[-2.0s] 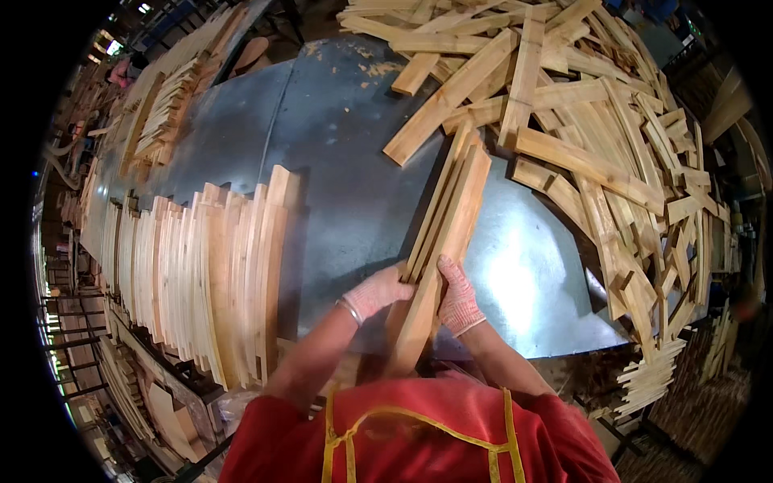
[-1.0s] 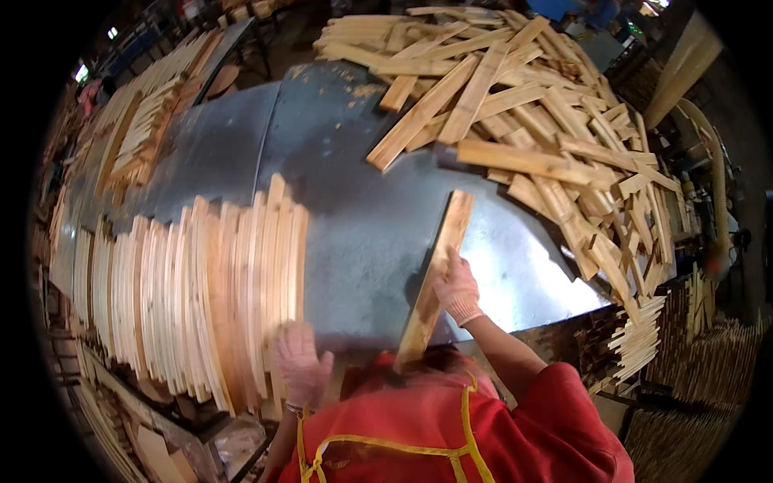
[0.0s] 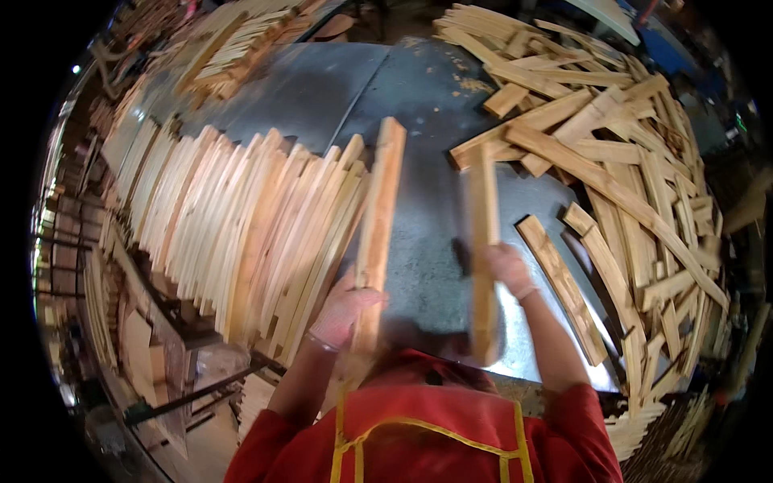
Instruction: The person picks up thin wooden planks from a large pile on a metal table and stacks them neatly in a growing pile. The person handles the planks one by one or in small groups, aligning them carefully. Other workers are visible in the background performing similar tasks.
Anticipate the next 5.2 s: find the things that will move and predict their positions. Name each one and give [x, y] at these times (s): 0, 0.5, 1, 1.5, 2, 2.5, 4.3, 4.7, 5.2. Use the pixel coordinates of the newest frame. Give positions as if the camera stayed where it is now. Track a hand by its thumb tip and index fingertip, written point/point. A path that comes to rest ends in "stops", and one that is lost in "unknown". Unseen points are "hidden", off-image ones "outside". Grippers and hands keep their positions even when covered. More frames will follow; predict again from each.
wooden plank: [377, 235] [320, 214] hidden hidden hidden hidden hidden hidden hidden
wooden plank: [484, 254] [344, 247] hidden hidden hidden hidden hidden hidden hidden
wooden plank: hidden [661, 235] [661, 235] [579, 203] [361, 245] hidden hidden hidden hidden
wooden plank: hidden [518, 192] [518, 192] [518, 192] [512, 194] [468, 241] hidden hidden hidden
pair of wooden planks: hidden hidden hidden hidden hidden hidden [581, 303] [574, 301] [491, 275]
wooden plank: hidden hidden hidden hidden hidden hidden [639, 378] [623, 369] [578, 368]
left hand: [376, 295]/[376, 271] [325, 290]/[324, 267] [438, 316]/[441, 281] [465, 329]/[460, 291] [344, 296]/[333, 267] [391, 312]/[391, 274] [416, 324]/[426, 280] [531, 299]/[558, 264] [417, 329]/[410, 294]
right hand: [484, 249]/[483, 251] [340, 302]/[334, 289] [604, 169]/[618, 152] [546, 226]/[555, 217] [534, 209]/[536, 187] [498, 277]/[497, 269] [554, 343]/[550, 354] [620, 371]/[616, 362] [539, 378]/[539, 366]

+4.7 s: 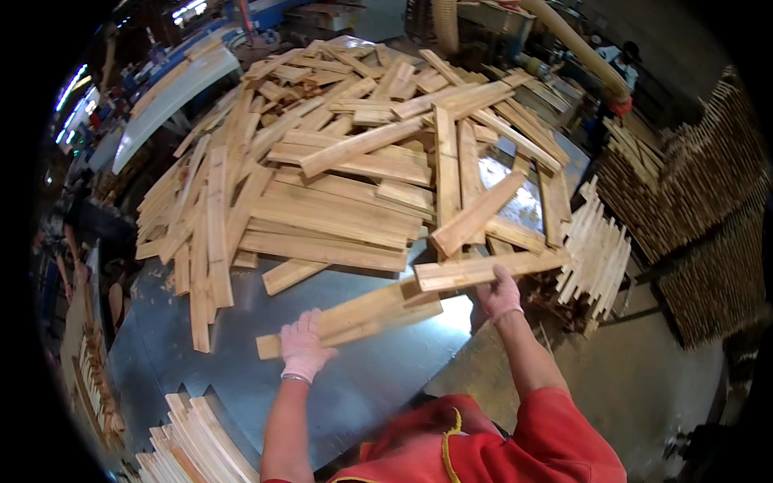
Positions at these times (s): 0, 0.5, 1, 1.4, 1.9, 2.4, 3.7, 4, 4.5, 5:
pair of wooden planks: [356, 319] [299, 377] [268, 447] [245, 467] hidden hidden hidden hidden hidden hidden
wooden plank: [489, 269] [428, 347] [278, 409] [239, 410] [268, 458] hidden hidden hidden hidden hidden
wooden plank: hidden hidden hidden [212, 319] [212, 319] [221, 328] [209, 445] [171, 440] hidden hidden
wooden plank: hidden hidden hidden hidden hidden [318, 154] [266, 354] [239, 292] [263, 308] [269, 431]
left hand: [336, 356]/[317, 314] [313, 454]/[286, 440] outside outside outside [312, 430]/[273, 415] [318, 455]/[284, 445] outside [299, 473]/[280, 474] [299, 465]/[279, 458]
right hand: [498, 266]/[487, 265] [412, 391]/[407, 379] [304, 461]/[309, 451] [271, 482]/[269, 468] [302, 328]/[308, 329] [304, 333]/[304, 310] [277, 373]/[253, 358] [265, 295]/[244, 274] [278, 326]/[266, 301] [286, 380]/[279, 362]

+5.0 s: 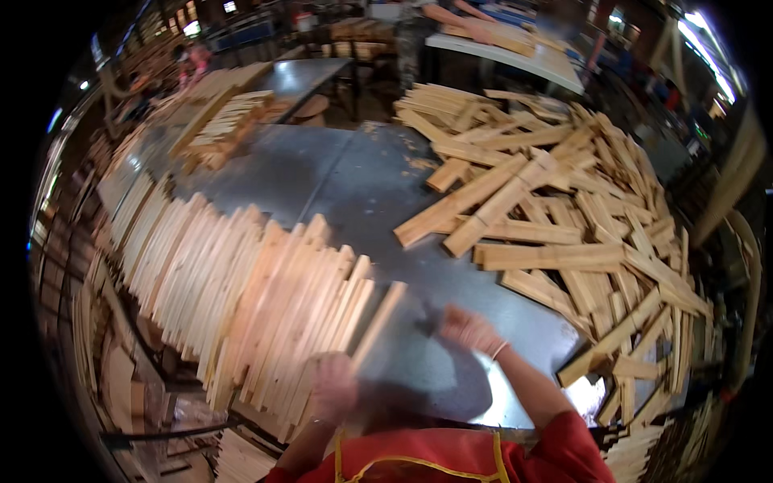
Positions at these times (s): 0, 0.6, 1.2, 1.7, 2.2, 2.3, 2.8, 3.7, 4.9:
wooden plank: [372, 336] [348, 340] hidden hidden hidden hidden hidden hidden hidden
wooden plank: [550, 257] [524, 271] [450, 309] [360, 328] hidden hidden hidden hidden hidden
wooden plank: hidden hidden [538, 322] [538, 322] [504, 331] [451, 316] [237, 314] hidden hidden
wooden plank: hidden hidden [583, 275] [583, 275] [583, 275] [583, 275] [448, 288] [367, 325] hidden
wooden plank: hidden hidden hidden [607, 263] [607, 263] [607, 263] [607, 263] [609, 261] [376, 348]
left hand: [353, 378]/[346, 357] [336, 375]/[330, 356] [359, 383]/[341, 348] [344, 388]/[340, 361] [458, 381]/[443, 356] [437, 373]/[421, 360] [238, 366]/[217, 343] [379, 387]/[372, 353] [353, 416]/[343, 392]
right hand: [444, 328]/[445, 310] [534, 272]/[532, 249] [443, 321]/[459, 298] [545, 346]/[558, 339] [468, 377]/[462, 368] [460, 355]/[460, 340] [489, 318]/[496, 297] [538, 297]/[538, 277] [536, 396]/[552, 372]

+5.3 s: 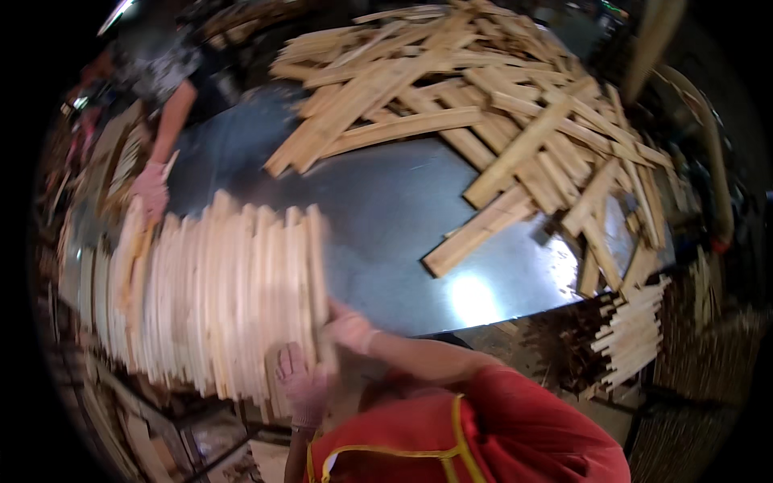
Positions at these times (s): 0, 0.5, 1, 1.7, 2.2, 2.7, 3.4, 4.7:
short wooden plank: [592, 196] [617, 182] [667, 308] hidden hidden hidden hidden hidden
pair of wooden planks: [479, 229] [479, 229] [500, 208] [501, 230] [436, 328] [316, 288] hidden hidden
wooden plank: hidden [586, 226] [586, 226] [569, 213] [548, 233] [336, 279] [336, 296] hidden
wooden plank: [531, 142] [531, 142] [531, 142] [531, 142] [531, 142] [531, 142] [454, 271] [336, 299]
wooden plank: [401, 128] [401, 128] [401, 128] [401, 128] [401, 128] [401, 128] [401, 128] [346, 297]
small bunch of wooden planks: hidden hidden hidden hidden [495, 182] [495, 182] [495, 182] [484, 157]
left hand: [323, 367]/[293, 345] [384, 328]/[365, 292] [450, 255]/[444, 210] [461, 283]/[446, 238] [397, 407]/[392, 371] [353, 362]/[316, 339] [428, 323]/[408, 286] [415, 336]/[387, 305]
right hand: [331, 327]/[326, 300] [564, 215]/[578, 208] [616, 340]/[629, 341] [591, 275]/[608, 258] [538, 254]/[533, 249] [339, 330]/[339, 316] [431, 186]/[418, 162] [494, 221]/[493, 195]

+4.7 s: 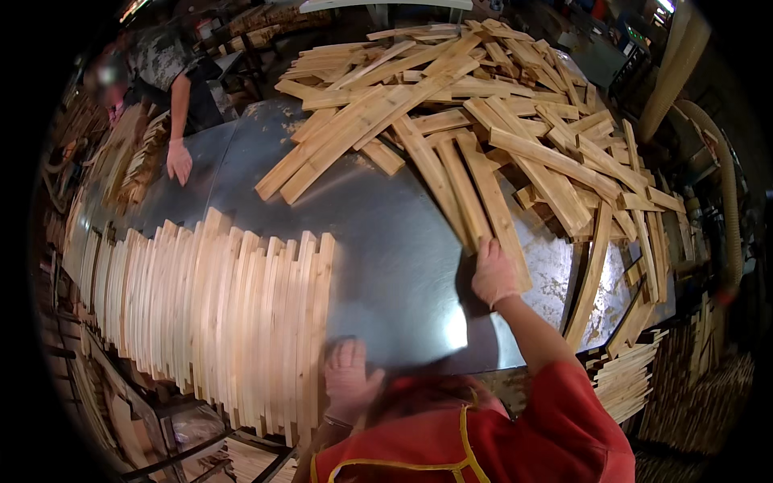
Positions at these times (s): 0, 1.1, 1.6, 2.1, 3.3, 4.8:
small bunch of wooden planks: [473, 199] [325, 323] [313, 322] hidden hidden hidden
wooden plank: [429, 175] [429, 175] [394, 242] [368, 268] [320, 320] hidden
wooden plank: [558, 163] [558, 163] [558, 163] [554, 166] [345, 304] hidden
wooden plank: hidden hidden hidden hidden [546, 161] [467, 243]
left hand: [380, 374]/[356, 341] [266, 397]/[238, 379] [372, 389]/[348, 357] [406, 368]/[378, 336] [346, 383]/[318, 358] [239, 365]/[223, 357]
right hand: [477, 269]/[478, 242] [334, 341]/[343, 315] [412, 320]/[418, 291] [517, 171]/[530, 138] [357, 289]/[362, 276] [456, 306]/[478, 273]

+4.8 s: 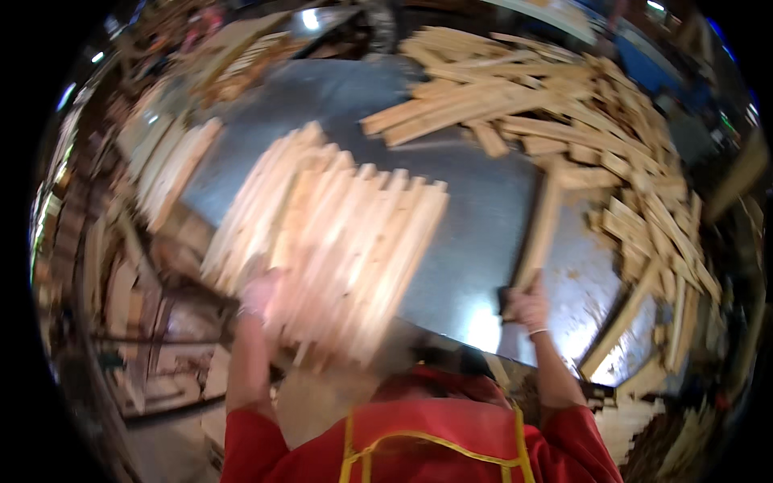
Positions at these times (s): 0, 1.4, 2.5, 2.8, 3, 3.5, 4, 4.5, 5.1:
wooden plank: hidden [510, 276] [413, 247] [417, 246] hidden hidden hidden hidden hidden
wooden plank: hidden [674, 234] [674, 234] [674, 234] [669, 227] [645, 261] [558, 235] [425, 303] hidden
large bunch of wooden planks: hidden hidden hidden hidden hidden hidden [392, 273] [391, 292] [443, 267]
left hand: [281, 269]/[266, 257] [479, 330]/[491, 288] [421, 326]/[428, 289] [465, 312]/[463, 278] [467, 311]/[468, 281] [493, 304]/[489, 279] [475, 305]/[465, 278] [329, 351]/[337, 346] [421, 262]/[392, 261]
right hand: [507, 291]/[535, 271] [660, 323]/[676, 321] [582, 293]/[580, 286] [630, 235]/[637, 231] [655, 233]/[666, 216] [623, 281]/[627, 250] [554, 221]/[555, 210] [451, 271]/[452, 267] [471, 252]/[474, 236]

